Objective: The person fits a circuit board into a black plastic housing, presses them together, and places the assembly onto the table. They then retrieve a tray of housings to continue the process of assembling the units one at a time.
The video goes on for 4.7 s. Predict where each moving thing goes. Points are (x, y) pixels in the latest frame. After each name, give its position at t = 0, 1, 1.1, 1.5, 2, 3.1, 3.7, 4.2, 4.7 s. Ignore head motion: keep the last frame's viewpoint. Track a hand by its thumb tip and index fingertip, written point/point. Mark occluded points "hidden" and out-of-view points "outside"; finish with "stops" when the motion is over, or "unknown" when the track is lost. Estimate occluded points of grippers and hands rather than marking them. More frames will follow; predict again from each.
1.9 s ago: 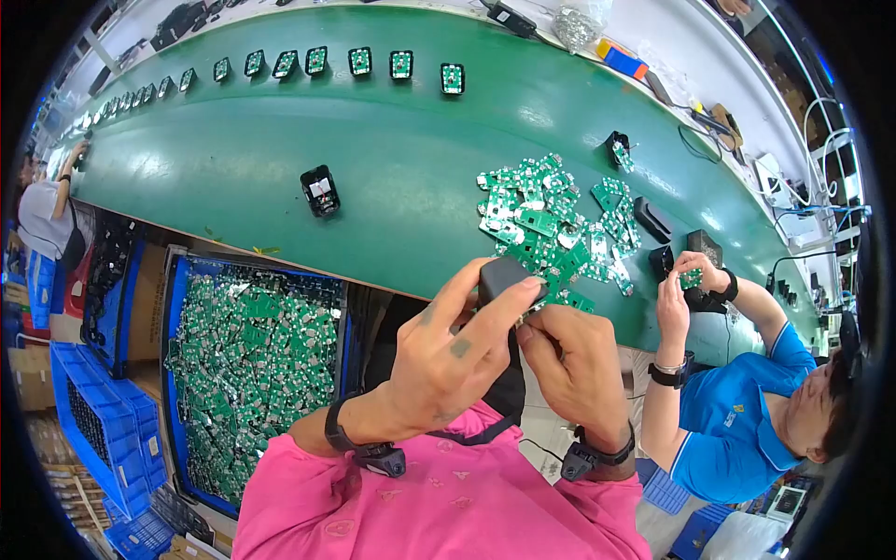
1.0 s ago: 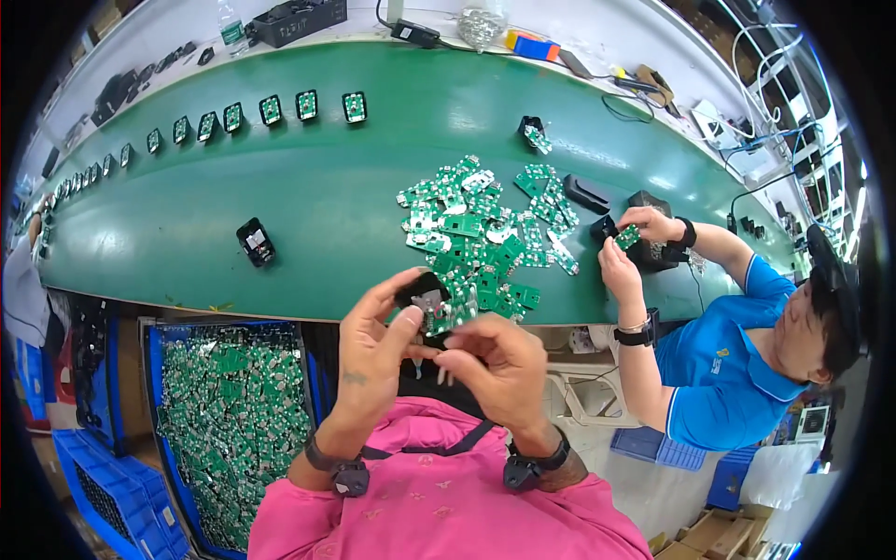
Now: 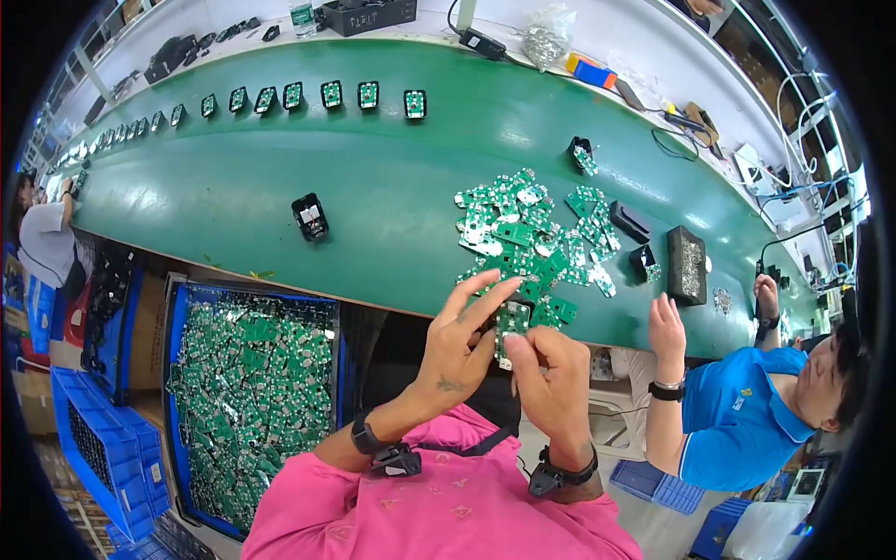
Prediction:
black plastic housing: (514, 319) (503, 323) (503, 323) (449, 282) (476, 110) (453, 105) stops
green circuit board: (512, 332) (503, 325) (503, 324) (449, 280) (477, 110) (453, 104) stops
black plastic housing: (309, 217) (309, 217) (309, 217) (309, 217) (309, 217) (427, 272) (437, 271) (456, 288) (456, 285)
green circuit board: hidden hidden hidden hidden hidden (516, 239) (469, 283) (461, 297) (452, 297)
left hand: (489, 326)/(509, 284) (494, 327)/(507, 290) (493, 325)/(503, 288) (458, 292)/(464, 255) (338, 244)/(303, 190) (452, 304)/(448, 263) (458, 314)/(466, 285) (471, 328)/(455, 265) (453, 308)/(454, 275)
right hand: (509, 341)/(519, 357) (519, 321)/(521, 322) (517, 317)/(515, 311) (480, 282)/(480, 255) (487, 114)/(498, 121) (525, 250)/(534, 231) (493, 268)/(492, 287) (481, 288)/(488, 303) (472, 296)/(488, 287)

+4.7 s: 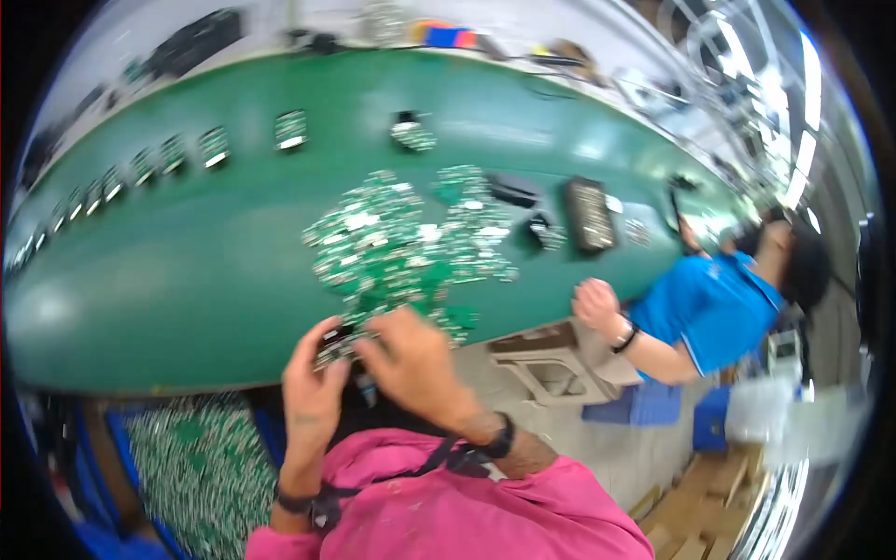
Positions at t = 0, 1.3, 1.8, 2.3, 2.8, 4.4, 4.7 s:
black plastic housing: (336, 342) (338, 335) (343, 335) (349, 339) (345, 337) (389, 345) (386, 348)
green circuit board: (340, 350) (358, 348) (363, 352) (365, 357) (373, 348) (392, 362) (394, 357)
left hand: (345, 360)/(336, 323) (354, 359)/(327, 309) (360, 367)/(332, 305) (362, 373)/(337, 308) (365, 369)/(346, 310) (377, 363)/(378, 309) (367, 365)/(375, 317)
right hand: (359, 343)/(373, 327) (383, 353)/(384, 350) (381, 360)/(385, 356) (385, 362)/(388, 359) (384, 362)/(382, 359) (393, 356)/(408, 362) (397, 345)/(417, 362)

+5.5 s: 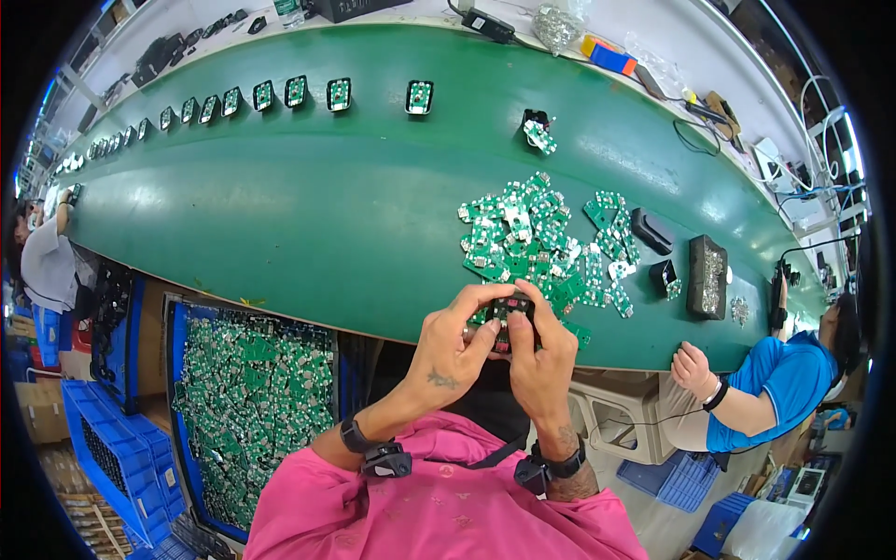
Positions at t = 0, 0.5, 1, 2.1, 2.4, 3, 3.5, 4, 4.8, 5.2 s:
black plastic housing: (510, 319) (505, 205) (466, 104) (513, 112) (494, 107) (466, 85) (430, 92) stops
green circuit board: (508, 322) (505, 203) (465, 103) (513, 111) (494, 103) (465, 83) (431, 90) stops
black plastic housing: (535, 125) (535, 125) (535, 125) (535, 125) (535, 125) (535, 125) (510, 115) (515, 134) (500, 261) (508, 287)
green circuit board: (539, 137) (539, 137) (539, 137) (539, 137) (539, 137) (539, 137) (512, 120) (518, 158) (506, 292) (510, 317)
left hand: (495, 325)/(506, 290) (495, 208)/(512, 211) (461, 109)/(453, 99) (495, 133)/(503, 105) (478, 119)/(489, 120) (458, 93)/(456, 76) (480, 146)/(495, 100) (505, 189)/(512, 141) (496, 298)/(474, 235) (491, 325)/(479, 247)
right hand: (516, 312)/(520, 281) (531, 197)/(516, 230) (550, 152)/(570, 133) (511, 140)/(498, 131) (511, 100)/(495, 128) (539, 133)/(554, 131) (503, 153)/(522, 131) (522, 182)/(521, 164) (531, 295)/(522, 301) (525, 332)/(529, 332)

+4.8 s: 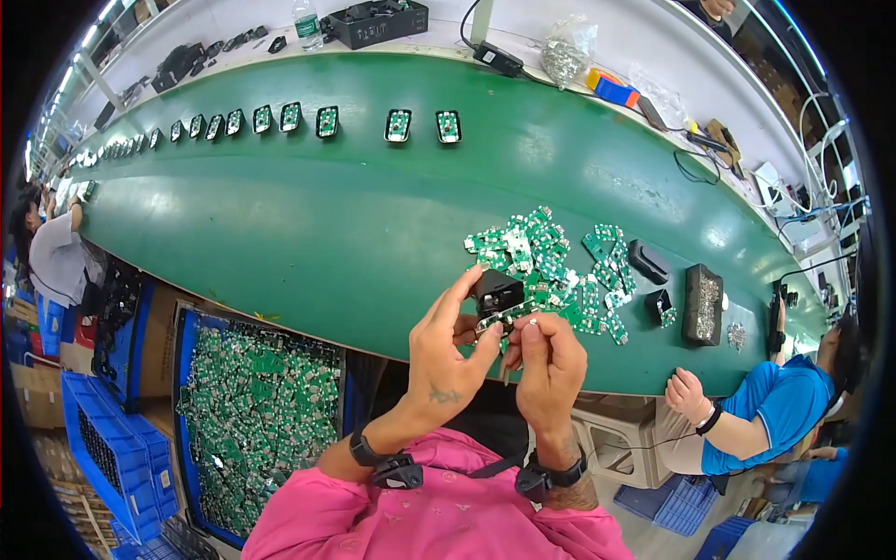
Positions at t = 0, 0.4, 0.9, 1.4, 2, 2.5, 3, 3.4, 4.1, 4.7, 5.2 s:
black plastic housing: (497, 293) (502, 324) (532, 375) (521, 416) (512, 429) (516, 402) (519, 409) (516, 407) (526, 400) (530, 399) (529, 380)
green circuit board: (501, 321) (504, 345) (519, 385) (516, 415) (508, 424) (514, 415) (510, 424) (508, 417) (521, 403) (528, 402) (526, 382)
left hand: (493, 325)/(475, 267) (488, 349)/(479, 279) (502, 380)/(521, 320) (502, 401)/(513, 333) (493, 403)/(500, 349) (500, 418)/(500, 358) (508, 407)/(518, 362) (489, 403)/(512, 361) (501, 401)/(513, 359) (510, 394)/(525, 361) (510, 377)/(522, 345)
right hand: (526, 323)/(517, 329) (518, 357)/(523, 357) (530, 387)/(536, 385) (532, 412)/(539, 412) (516, 408)/(521, 410) (521, 403)/(521, 401) (514, 413)/(516, 427) (511, 405)/(519, 411) (526, 391)/(537, 403) (531, 388)/(536, 365) (530, 373)/(536, 337)

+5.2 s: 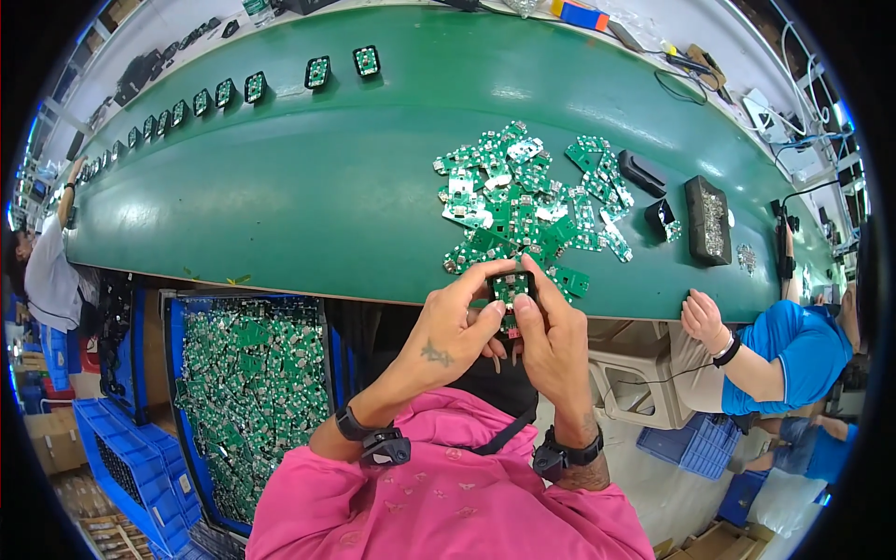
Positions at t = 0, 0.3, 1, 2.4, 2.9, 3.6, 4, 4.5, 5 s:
black plastic housing: (512, 294) (502, 289) (400, 64) (374, 55) stops
green circuit board: (511, 300) (502, 293) (400, 63) (374, 53) stops
black plastic housing: (658, 217) (658, 217) (658, 217) (523, 295) (513, 298) (508, 297) (515, 301) (512, 299) (504, 298)
green circuit board: (672, 231) (672, 231) (672, 231) (534, 317) (518, 318) (513, 326) (519, 332) (514, 319) (512, 314)
left hand: (499, 305)/(510, 268) (490, 302)/(499, 261) (392, 60)/(394, 46) (500, 305)/(517, 273) (512, 330)/(510, 278) (492, 344)/(481, 265) (497, 356)/(496, 267) (498, 337)/(504, 266) (510, 342)/(507, 278)
right hand: (523, 300)/(525, 258) (512, 293)/(512, 246) (667, 260)/(691, 215) (544, 327)/(556, 301) (539, 323)/(537, 304) (531, 340)/(534, 339) (535, 350)/(536, 349) (529, 334)/(530, 331) (530, 321)/(532, 321)

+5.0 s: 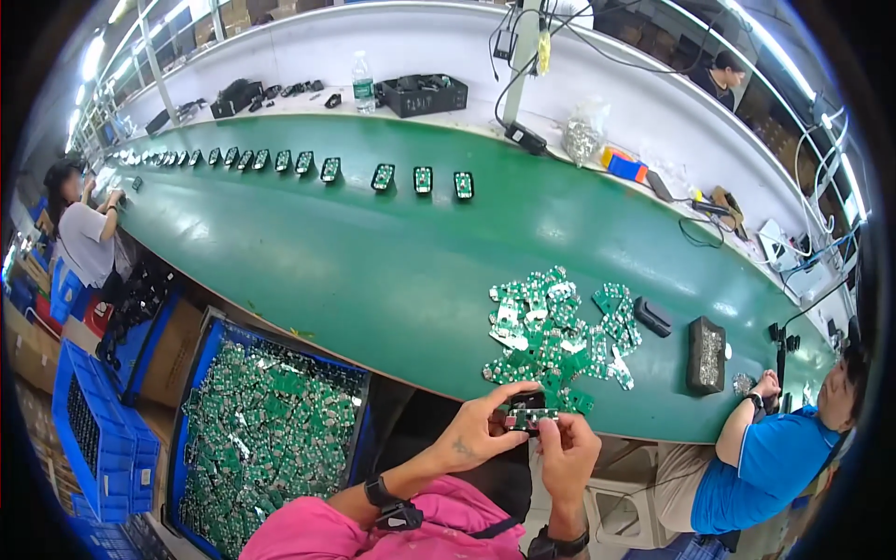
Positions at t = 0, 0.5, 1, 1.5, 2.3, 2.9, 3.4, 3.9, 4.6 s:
black plastic housing: (463, 185) (463, 185) (463, 185) (463, 185) (463, 185) (476, 207) (481, 218) (434, 189) (419, 187)
green circuit board: (463, 183) (463, 183) (463, 183) (463, 183) (463, 183) (465, 204) (467, 220) (431, 189) (419, 186)
black plastic housing: (525, 406) (514, 415) (530, 420) (528, 416) (477, 203) (461, 201) stops
green circuit board: (531, 417) (511, 437) (528, 434) (527, 422) (477, 201) (461, 200) stops
left hand: (526, 437)/(533, 387) (519, 433)/(532, 395) (518, 438)/(537, 391) (520, 428)/(535, 394) (479, 194)/(483, 176) (451, 215)/(465, 206) (457, 240)/(481, 229) (419, 202)/(439, 176) (321, 319)/(308, 288)
right hand: (545, 423)/(546, 424) (538, 433)/(535, 442) (545, 430)/(550, 440) (541, 422)/(546, 398) (620, 401)/(619, 396) (632, 419)/(630, 417) (633, 415)/(631, 415) (629, 419)/(627, 419) (627, 409)/(629, 408)

